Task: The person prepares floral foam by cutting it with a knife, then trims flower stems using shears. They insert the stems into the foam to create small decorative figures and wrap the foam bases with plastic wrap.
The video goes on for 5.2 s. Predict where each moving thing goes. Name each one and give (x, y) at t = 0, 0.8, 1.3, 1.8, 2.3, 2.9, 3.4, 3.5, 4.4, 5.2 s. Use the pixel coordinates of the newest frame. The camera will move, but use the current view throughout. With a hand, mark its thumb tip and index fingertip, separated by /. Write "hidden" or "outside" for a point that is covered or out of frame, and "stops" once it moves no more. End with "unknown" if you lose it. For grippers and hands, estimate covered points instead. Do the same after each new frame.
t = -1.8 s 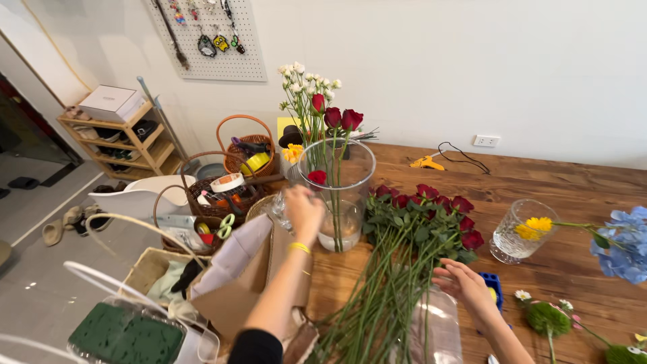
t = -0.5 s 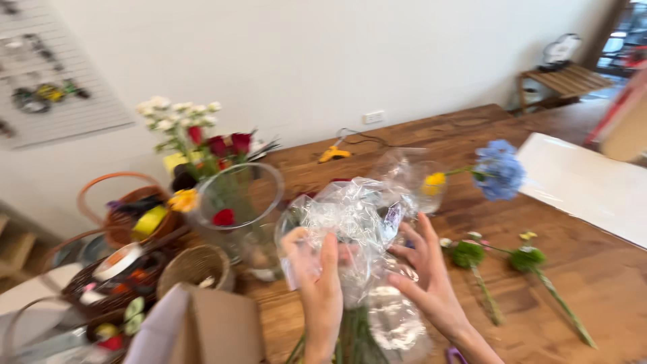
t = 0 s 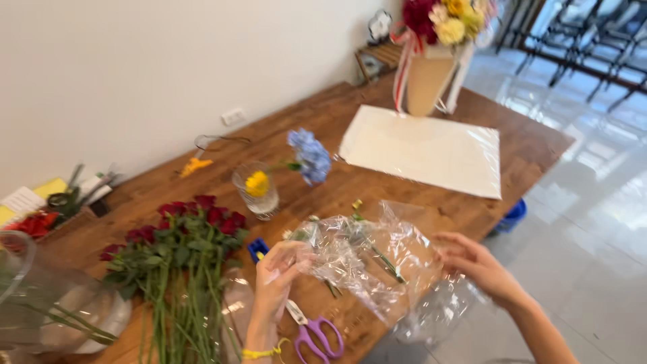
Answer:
clear plastic wrap sheet: (379, 268) (438, 197) (525, 164) outside outside (626, 197) (608, 200) (604, 198) outside (608, 118)
long dark green floral foam block: hidden hidden hidden hidden (517, 209) (517, 209) (498, 225) (499, 222) outside (626, 104)
left hand: (312, 263)/(307, 247) (362, 169)/(352, 181) (488, 139)/(491, 137) (586, 149)/(594, 158) (633, 166)/(636, 172) (601, 218)/(611, 218) (496, 233)/(488, 225) (497, 229)/(490, 225) outside (627, 103)/(618, 85)
right hand: (441, 260)/(433, 238) (523, 220)/(530, 242) (572, 175)/(550, 173) outside outside (630, 216)/(638, 220) (603, 214)/(607, 209) (601, 212)/(604, 207) outside (618, 99)/(595, 111)

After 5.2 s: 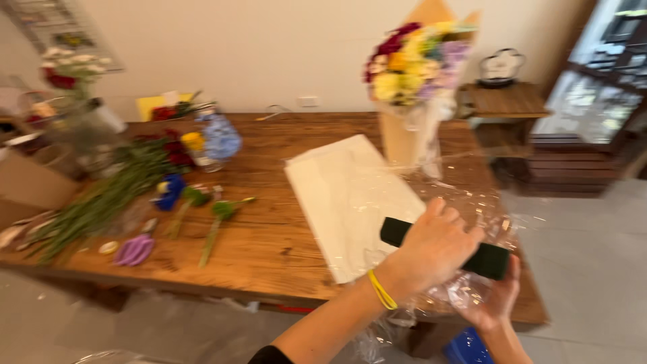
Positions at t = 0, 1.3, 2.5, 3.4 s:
clear plastic wrap sheet: (445, 258) (293, 282) (328, 303) (333, 247)
long dark green floral foam block: (445, 248) (268, 253) (266, 240) (266, 240)
left hand: (460, 251)/(476, 224) (236, 268)/(246, 255) (248, 257)/(257, 238) (182, 235)/(187, 229)
right hand: (511, 255)/(469, 248) (291, 220)/(287, 217) (226, 315)/(251, 294) (190, 269)/(200, 260)

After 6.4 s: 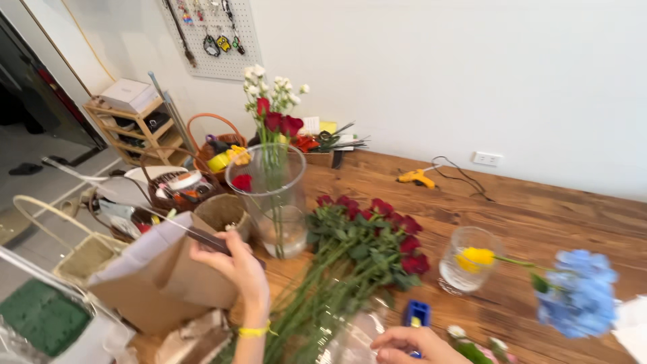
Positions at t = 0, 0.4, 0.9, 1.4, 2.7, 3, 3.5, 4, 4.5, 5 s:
large knife with wooden handle: hidden (459, 331) outside outside outside outside outside outside outside outside
left hand: (230, 233)/(206, 236) outside outside outside outside outside outside outside outside outside
right hand: (381, 353)/(374, 350) outside outside outside outside outside outside outside outside outside

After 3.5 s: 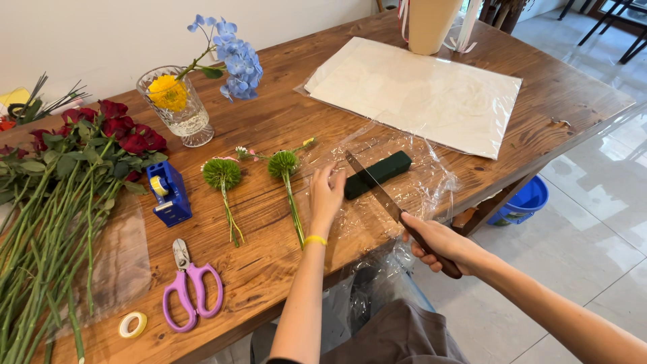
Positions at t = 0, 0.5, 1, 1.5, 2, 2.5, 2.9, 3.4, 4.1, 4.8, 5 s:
large knife with wooden handle: (389, 205) (388, 203) (387, 201) (388, 205) (391, 200) (410, 191) (410, 193) (407, 197) (431, 157) (381, 142) (375, 145)
left hand: (345, 172)/(339, 165) (366, 156)/(351, 150) (365, 157)/(351, 154) (362, 166)/(352, 165) (360, 152)/(350, 147) (380, 147)/(368, 143) (378, 150)/(364, 145) (376, 160)/(365, 158) (319, 178)/(321, 175) (297, 212)/(292, 221) (296, 216)/(294, 221)
right hand: (401, 215)/(405, 242) (399, 215)/(404, 240) (401, 215)/(404, 241) (399, 219)/(406, 249) (398, 215)/(405, 241) (419, 205)/(423, 231) (417, 204)/(420, 231) (418, 209)/(422, 235) (463, 169)/(474, 178) (407, 155)/(410, 146) (405, 159)/(403, 148)

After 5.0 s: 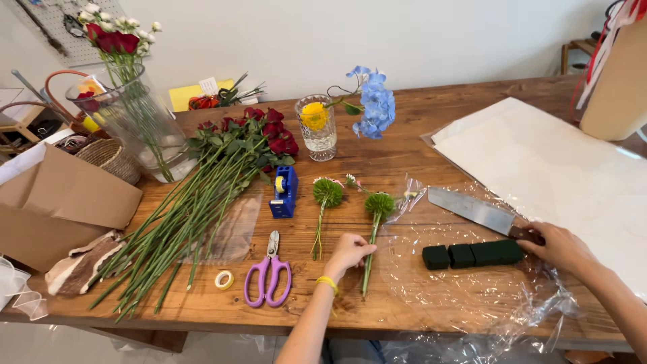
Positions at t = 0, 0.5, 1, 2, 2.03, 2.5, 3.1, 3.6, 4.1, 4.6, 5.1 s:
large knife with wooden handle: (485, 214) (494, 229) stops
green pompom flower figure with yellow bow: (380, 205) (262, 148) (166, 164) (231, 201) (230, 202) (237, 207) (272, 195) (306, 184) (351, 154) (430, 208) (430, 187)
purple-handled shears: (270, 272) (270, 272) (277, 268) (327, 313) (327, 312) (322, 295) (326, 305) (339, 296) (342, 289) (352, 291) (352, 291)
left hand: (375, 249)/(372, 253) (299, 213)/(297, 217) (228, 220)/(223, 213) (294, 213)/(291, 221) (293, 214)/(290, 222) (300, 226)/(296, 235) (317, 231)/(314, 235) (336, 226)/(330, 226) (369, 210)/(368, 204) (424, 252)/(416, 257) (436, 237)/(434, 235)
right hand: (518, 243)/(521, 230) (403, 299)/(391, 275) (270, 288)/(285, 250) (315, 293)/(322, 304) (315, 289)/(318, 301) (323, 270)/(322, 278) (318, 284)/(327, 291) (335, 271)/(339, 285) (344, 286)/(356, 274) (440, 304)/(434, 290) (446, 308)/(444, 299)

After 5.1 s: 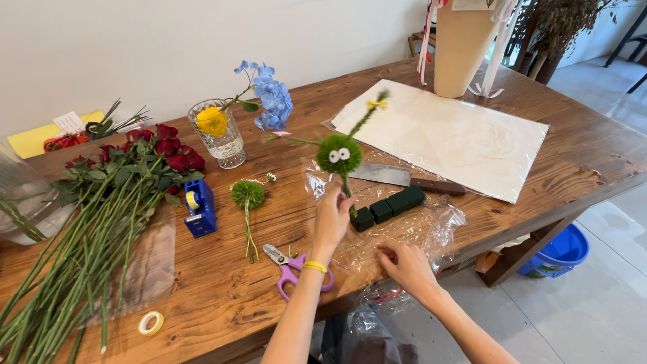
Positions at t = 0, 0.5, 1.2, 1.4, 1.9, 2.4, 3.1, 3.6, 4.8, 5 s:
small dark green floral foam cube: (362, 218) (362, 218) (362, 218) (362, 218) (362, 218) (362, 218) (367, 219) (343, 206) (337, 208) (337, 208)
green pompom flower figure with yellow bow: (339, 155) (360, 153) (372, 157) (366, 160) (366, 162) (369, 164) (368, 162) (351, 152) (335, 153) (335, 153)
green pompom flower figure with white blossoms: (248, 194) (248, 194) (248, 194) (248, 194) (248, 194) (248, 194) (248, 194) (248, 194) (236, 155) (273, 171)
left hand: (355, 197)/(354, 196) (368, 197)/(365, 196) (367, 199)/(369, 197) (365, 201)/(366, 198) (367, 205)/(367, 201) (366, 207)/(368, 201) (373, 237)/(357, 201) (346, 219)/(337, 191) (262, 190)/(265, 196) (302, 195)/(306, 196)
right hand: (381, 257)/(378, 251) (382, 257)/(378, 251) (363, 197)/(366, 182) (359, 197)/(363, 186) (362, 197)/(366, 189) (364, 198)/(367, 191) (365, 199)/(369, 185) (337, 185)/(343, 182) (320, 273)/(314, 263) (319, 264)/(312, 257)

